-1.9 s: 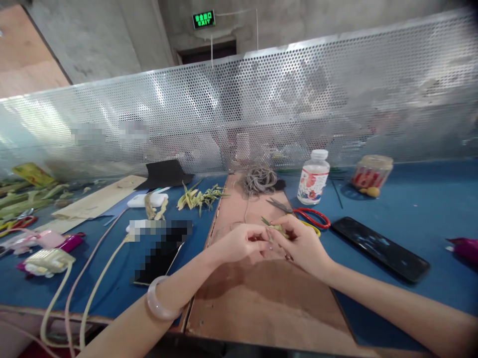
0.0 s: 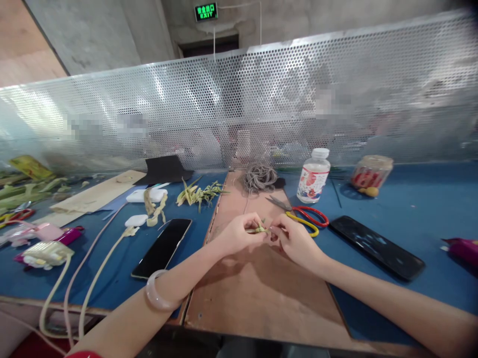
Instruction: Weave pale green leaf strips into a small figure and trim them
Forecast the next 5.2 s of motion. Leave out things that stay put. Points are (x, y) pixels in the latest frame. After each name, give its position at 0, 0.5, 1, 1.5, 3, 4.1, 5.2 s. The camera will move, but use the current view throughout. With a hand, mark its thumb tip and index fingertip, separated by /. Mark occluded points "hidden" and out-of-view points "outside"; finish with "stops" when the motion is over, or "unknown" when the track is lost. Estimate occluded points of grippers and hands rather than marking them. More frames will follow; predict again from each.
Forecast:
small woven pale green leaf figure: (261, 229) (262, 226) (263, 227) (262, 226) (271, 231) (272, 227) (269, 220)
left hand: (268, 234)/(261, 233) (268, 234)/(268, 231) (267, 230)/(266, 227) (270, 232)/(270, 227) (265, 226)/(260, 237) (264, 222)/(264, 233) (267, 233)/(267, 236)
right hand: (273, 227)/(273, 234) (271, 227)/(275, 242) (274, 224)/(277, 238) (266, 238)/(266, 248) (267, 234)/(263, 227) (269, 230)/(266, 225) (271, 225)/(267, 219)

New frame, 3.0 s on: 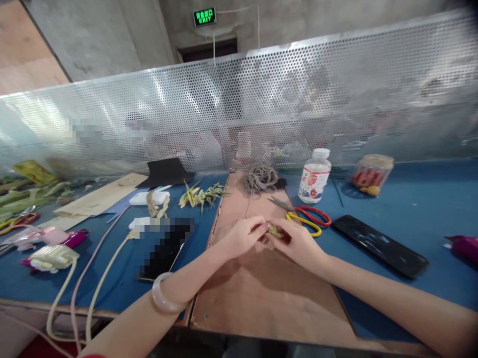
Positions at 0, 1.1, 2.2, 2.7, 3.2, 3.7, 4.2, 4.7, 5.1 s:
small woven pale green leaf figure: (274, 231) (275, 227) (272, 220) (268, 222) (265, 224) (265, 228) (263, 226) (261, 220) (264, 221)
left hand: (268, 226)/(263, 237) (267, 222)/(267, 233) (270, 233)/(270, 236) (263, 218)/(262, 223) (273, 236)/(274, 224) (272, 236)/(273, 232) (269, 233)/(272, 232) (269, 228)/(270, 217) (270, 229)/(270, 217)
right hand: (270, 234)/(266, 227) (272, 230)/(269, 225) (274, 225)/(270, 219) (277, 225)/(272, 224) (274, 233)/(270, 233) (276, 237)/(274, 240) (278, 234)/(274, 237) (277, 225)/(276, 223) (268, 234)/(268, 242)

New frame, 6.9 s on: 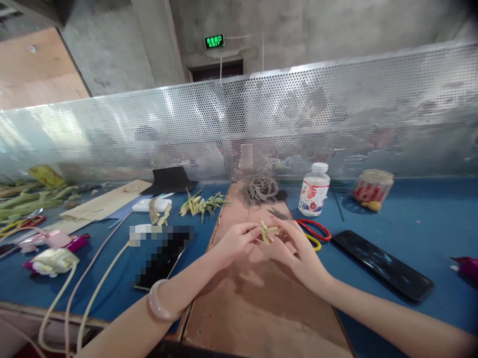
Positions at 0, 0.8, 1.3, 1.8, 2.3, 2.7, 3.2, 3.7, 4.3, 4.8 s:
small woven pale green leaf figure: (267, 233) (275, 245) (267, 246) (266, 235) (266, 238) (266, 236) (268, 239) (265, 233) stops
left hand: (264, 228)/(272, 230) (265, 238)/(270, 225) (263, 231)/(269, 230) (267, 240)/(260, 233) (265, 243)/(262, 242) (261, 242)/(263, 245) (265, 234)/(267, 232) (265, 233)/(269, 235) (271, 245)/(268, 238) (269, 242)/(268, 239)
right hand: (276, 240)/(272, 221) (270, 248)/(274, 250) (270, 244)/(264, 241) (276, 237)/(266, 234) (280, 242)/(273, 244) (279, 243)/(270, 242) (276, 239)/(273, 244) (275, 238)/(272, 241) (269, 251)/(277, 259) (273, 252)/(273, 259)

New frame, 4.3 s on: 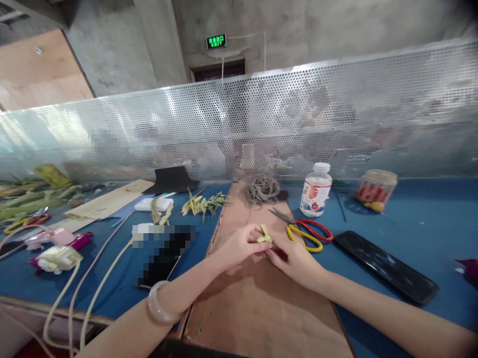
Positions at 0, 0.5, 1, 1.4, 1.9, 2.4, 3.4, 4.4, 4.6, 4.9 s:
small woven pale green leaf figure: (266, 238) (265, 237) (264, 234) (256, 228) (266, 251) (267, 251) (268, 245) stops
left hand: (272, 245)/(268, 238) (270, 242)/(268, 239) (268, 239)/(268, 238) (260, 230)/(258, 229) (269, 238)/(267, 245) (269, 236)/(267, 248) (269, 236)/(271, 238) (273, 248)/(271, 241) (273, 248)/(270, 243) (273, 249)/(270, 246)
right hand: (270, 251)/(277, 259) (274, 252)/(273, 259) (274, 250)/(279, 259) (269, 253)/(265, 247) (271, 251)/(268, 244) (271, 249)/(268, 245) (272, 241)/(274, 244) (271, 242)/(270, 240) (272, 242)/(271, 242) (272, 242)/(272, 245)

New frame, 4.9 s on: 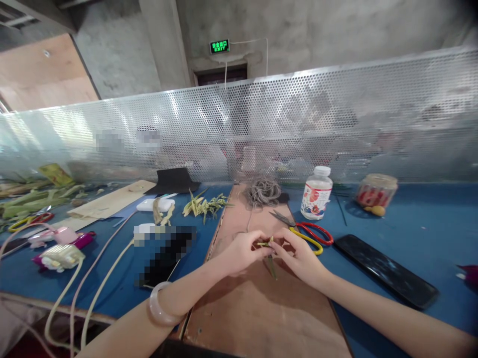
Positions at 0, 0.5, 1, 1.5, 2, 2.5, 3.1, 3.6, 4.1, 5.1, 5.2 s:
left hand: (274, 250)/(271, 248) (271, 245)/(270, 248) (273, 249)/(271, 249) (270, 246)/(272, 236) (273, 248)/(271, 240) stops
right hand: (273, 244)/(273, 247) (274, 242)/(273, 246) (273, 242)/(273, 246) (271, 248)/(269, 235) (272, 246)/(268, 238) stops

